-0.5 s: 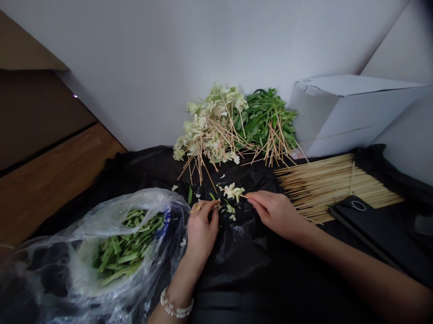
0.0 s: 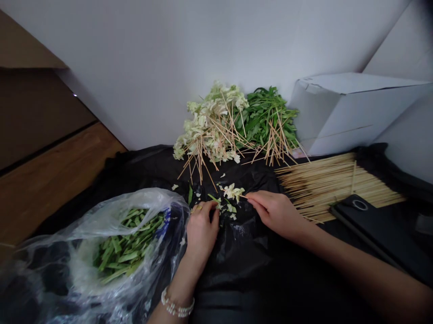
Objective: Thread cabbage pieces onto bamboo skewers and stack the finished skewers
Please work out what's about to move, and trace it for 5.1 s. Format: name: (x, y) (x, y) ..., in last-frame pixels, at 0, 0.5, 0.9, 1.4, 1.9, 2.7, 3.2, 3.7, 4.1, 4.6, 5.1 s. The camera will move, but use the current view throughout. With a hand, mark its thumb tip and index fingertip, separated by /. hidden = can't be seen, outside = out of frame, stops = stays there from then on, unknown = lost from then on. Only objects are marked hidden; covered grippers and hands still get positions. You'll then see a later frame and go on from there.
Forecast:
bamboo skewer with cabbage pieces: (235, 193) (233, 197) (230, 204) (230, 202) (230, 203) (230, 206) (233, 193) (233, 194) (232, 196) (231, 198) (231, 201)
pale green cabbage piece: (219, 205) (218, 203) (212, 198) (211, 197) (216, 200) hidden hidden hidden hidden hidden hidden
left hand: (215, 210)/(218, 205) (215, 202)/(215, 200) (212, 201)/(209, 197) (212, 200)/(207, 198) (216, 202)/(213, 200) (219, 205)/(216, 203) (207, 198)/(208, 195) (213, 208)/(216, 201) (213, 208)/(217, 199) (214, 209)/(216, 209) (212, 201)/(208, 195)
right hand: (251, 201)/(243, 200) (249, 204)/(242, 203) (248, 210)/(239, 209) (249, 208)/(239, 207) (249, 209)/(240, 210) (248, 212)/(238, 213) (251, 202)/(243, 200) (251, 202)/(242, 200) (251, 204)/(242, 201) (250, 205)/(241, 203) (250, 207)/(241, 205)

